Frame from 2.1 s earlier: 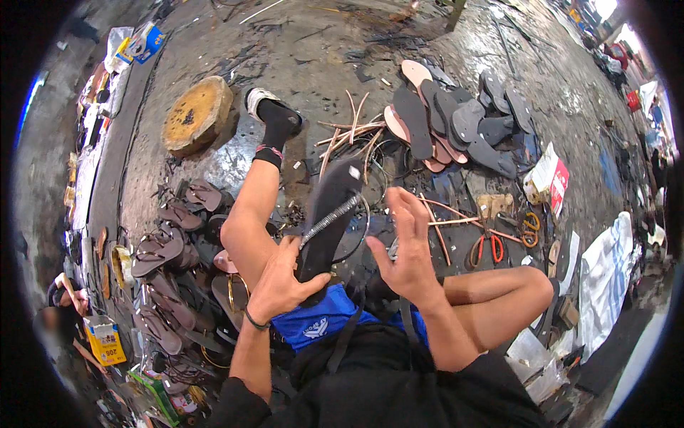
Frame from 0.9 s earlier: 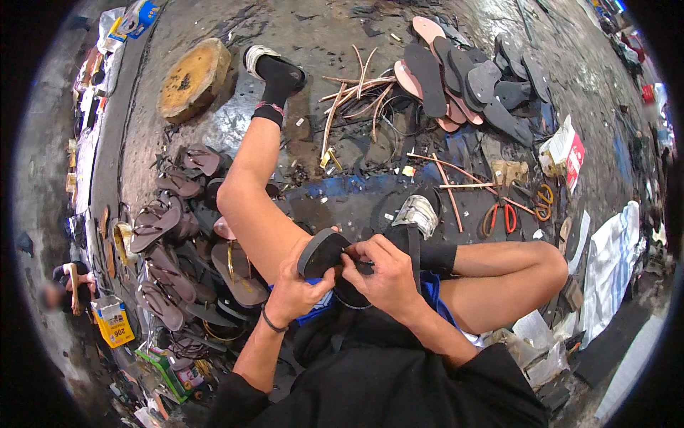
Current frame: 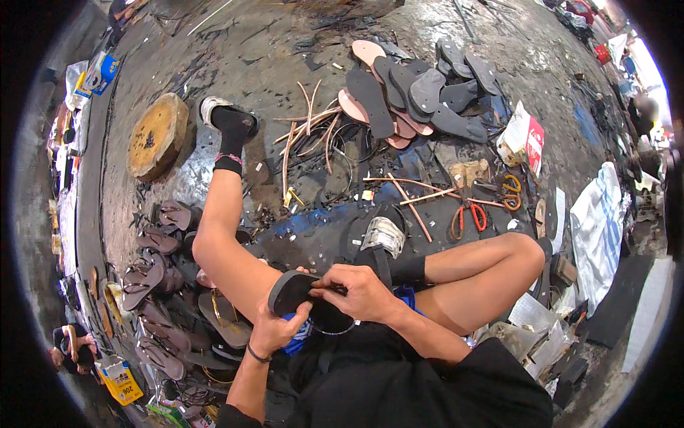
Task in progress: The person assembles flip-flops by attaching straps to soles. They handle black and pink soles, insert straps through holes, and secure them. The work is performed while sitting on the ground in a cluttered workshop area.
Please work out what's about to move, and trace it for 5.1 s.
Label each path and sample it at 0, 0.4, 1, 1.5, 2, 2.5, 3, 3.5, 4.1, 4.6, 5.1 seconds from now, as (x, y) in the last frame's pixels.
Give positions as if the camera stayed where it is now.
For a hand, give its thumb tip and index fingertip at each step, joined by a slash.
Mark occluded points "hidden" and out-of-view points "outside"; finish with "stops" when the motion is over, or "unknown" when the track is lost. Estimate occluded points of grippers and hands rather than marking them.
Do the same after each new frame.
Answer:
black flip-flop with rhinestone strap: (310, 300) (297, 276) (356, 251) (225, 281) (199, 356) stops
pink sole with rectangular sticker: (352, 106) (352, 106) (352, 106) (352, 106) (352, 106) (352, 106) (352, 106) (375, 107) (360, 116) (323, 215) (293, 246)
pink sole with rectangular sticker: (371, 103) (371, 103) (371, 103) (371, 103) (353, 101) (309, 214) (329, 218) (334, 212) (326, 185) (320, 203) (320, 203)
thin pink strap: (410, 208) (410, 208) (410, 208) (410, 208) (410, 208) (410, 207) (399, 179) (373, 172) stops
left hand: (307, 305)/(302, 278) (279, 284)/(270, 264) (341, 301)/(340, 291) (229, 301)/(197, 286) (225, 281)/(198, 265) (296, 209)/(284, 198) (314, 220)/(306, 210) (338, 232)/(315, 208) (330, 215)/(299, 194) (314, 209)/(293, 190) (299, 250)/(283, 241)
right hand: (317, 292)/(324, 287) (329, 276)/(335, 237) (364, 201)/(359, 191) (323, 169)/(333, 138) (366, 138)/(360, 126) (410, 206)/(413, 199) (413, 182)/(416, 179) (390, 128)/(389, 120) (369, 155)/(383, 126) (312, 131)/(306, 122) (312, 246)/(311, 234)

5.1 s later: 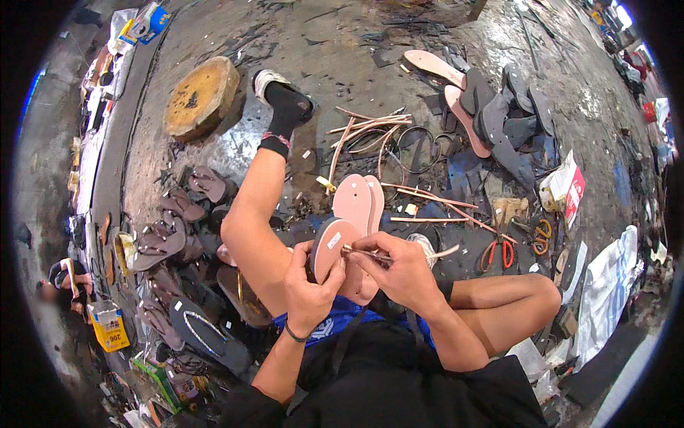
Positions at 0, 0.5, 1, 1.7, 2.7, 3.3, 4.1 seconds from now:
pink sole with rectangular sticker: (340, 257) (365, 319) (390, 329) (373, 314) (319, 272) (217, 365) (291, 361)
pink glitter strap: (411, 257) (390, 305) (403, 310) (383, 338) (442, 245) (428, 296) (398, 252)
left hand: (341, 259)/(326, 245) (346, 304)/(338, 287) (363, 314)/(360, 297) (349, 304)/(347, 277) (391, 232)/(386, 213) (397, 285)/(400, 262) (318, 307)/(323, 297)
right hand: (357, 258)/(357, 245) (359, 306)/(361, 293) (376, 310)/(375, 296) (377, 315)/(367, 317) (402, 226)/(405, 224) (410, 272)/(411, 273) (408, 249)/(402, 231)

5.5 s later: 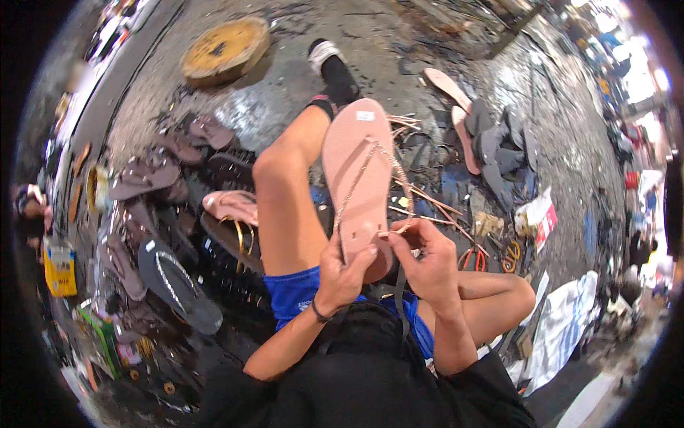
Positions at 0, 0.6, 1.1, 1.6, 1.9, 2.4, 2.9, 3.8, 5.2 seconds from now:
pink sole with rectangular sticker: (359, 187) (366, 185) (377, 176) (395, 196) (383, 208) (307, 214) (349, 268) (353, 273) (272, 206)
pink glitter strap: (374, 155) (392, 175) (398, 168) (419, 168) (368, 212) (350, 244) (365, 288) (363, 301) (263, 191)
left hand: (372, 247)/(365, 222) (365, 251)/(355, 221) (370, 240)/(366, 214) (386, 246)/(387, 213) (348, 241)/(350, 210) (256, 195)/(267, 189) (352, 269)/(352, 246) (354, 272)/(359, 247) (263, 229)/(258, 204)
right hand: (395, 235)/(398, 228) (388, 233)/(392, 228) (388, 226)/(388, 224) (404, 244)/(383, 223) (404, 230)/(408, 208) (407, 219)/(403, 209) (369, 265)/(374, 261) (367, 268)/(381, 244) (297, 236)/(287, 235)

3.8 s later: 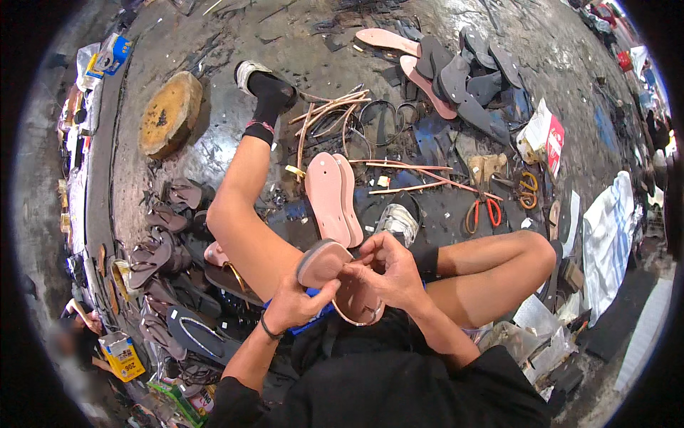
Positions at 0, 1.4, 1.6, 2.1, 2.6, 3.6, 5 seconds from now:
pink sole with rectangular sticker: (340, 280) (244, 248) (209, 293) (218, 304) stops
pink sole with round sticker: (326, 198) (326, 198) (326, 198) (319, 189) (307, 194) (317, 268) (332, 268)
pink glitter strap: (358, 305) (230, 240) (203, 283) (205, 301) stops
pink glitter strap: hidden hidden hidden (291, 143) (347, 170) (345, 251) (353, 263)
left hand: (334, 282)/(332, 256) (243, 273)/(233, 252) (214, 312)/(191, 300) (344, 198)/(313, 179) (311, 197)/(290, 182) (322, 272)/(317, 251) (341, 276)/(341, 258)
right hand: (348, 273)/(358, 242) (275, 266)/(270, 267) (306, 165)/(302, 158) (303, 147)/(296, 142) (343, 170)/(342, 163) (339, 259)/(344, 250) (364, 273)/(360, 256)

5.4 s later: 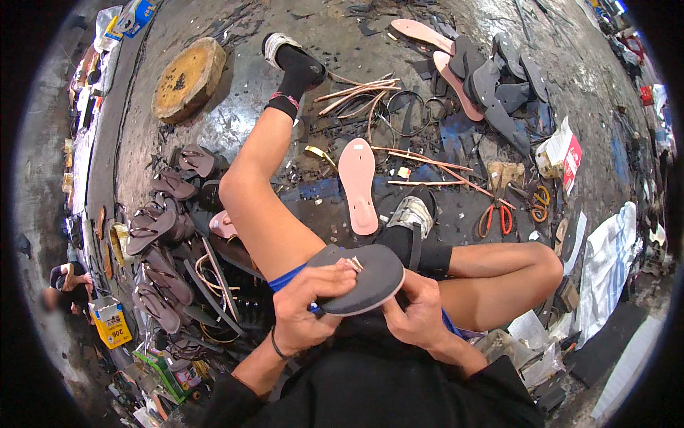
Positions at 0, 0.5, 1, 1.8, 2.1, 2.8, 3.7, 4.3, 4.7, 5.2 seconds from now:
pink sole with round sticker: (355, 280) (335, 266) (331, 264) (348, 252) (369, 232) (336, 171) (352, 155) (363, 175) (351, 169) (319, 204)
pink glitter strap: (353, 264) (324, 312) (367, 284) (348, 237) (367, 200) (343, 130) (372, 139) (365, 132) (365, 134) (362, 216)
left hand: (354, 297)/(348, 284) (338, 262)/(319, 215) (331, 259)/(344, 234) (301, 216)/(311, 212) (306, 235)/(307, 225) (341, 219)/(333, 193) (356, 230)/(339, 203) (352, 227)/(347, 194) (343, 221)/(332, 190) (264, 223)/(259, 206)
right hand: (374, 290)/(368, 278) (358, 265)/(352, 272) (343, 245)/(339, 248) (342, 260)/(361, 207) (385, 211)/(384, 190) (390, 207)/(393, 199) (375, 226)/(385, 219) (390, 214)/(376, 199) (377, 213)/(372, 189) (439, 175)/(425, 165)

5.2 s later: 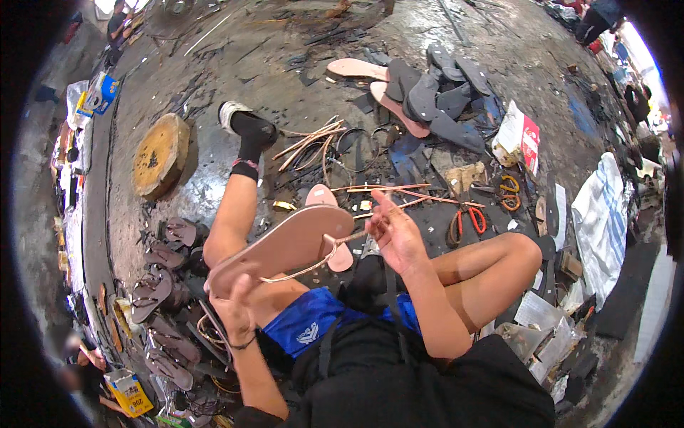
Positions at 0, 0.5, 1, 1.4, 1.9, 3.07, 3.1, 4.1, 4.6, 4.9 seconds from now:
pink sole with round sticker: (280, 250) (310, 297) (312, 297) (327, 258) (338, 262) (210, 271) (197, 284) (212, 319) (220, 337) (220, 337)
pink sole with rectangular sticker: (326, 214) (326, 214) (326, 214) (326, 214) (326, 214) (326, 214) (326, 214) (253, 278) (255, 252) (288, 265)
pink glitter strap: (326, 254) (328, 317) (329, 313) (345, 229) (350, 225) (197, 260) (187, 276) (198, 313) (205, 331) (205, 331)
pink glitter strap: hidden hidden hidden hidden hidden hidden hidden (316, 146) (319, 154) (314, 259)
left hand: (244, 275)/(238, 262) (311, 303)/(304, 286) (306, 299)/(299, 272) (333, 331)/(315, 293) (334, 313)/(319, 306) (226, 285)/(199, 270) (213, 293)/(181, 278) (234, 286)/(217, 274) (248, 256)/(236, 249) (287, 266)/(272, 253)
right hand: (388, 200)/(374, 194) (326, 290)/(327, 280) (319, 291)/(327, 273) (363, 212)/(358, 204) (352, 214)/(345, 207) (304, 213)/(302, 210) (309, 197)/(309, 192) (340, 134)/(345, 133) (329, 149)/(327, 138) (301, 265)/(295, 251)

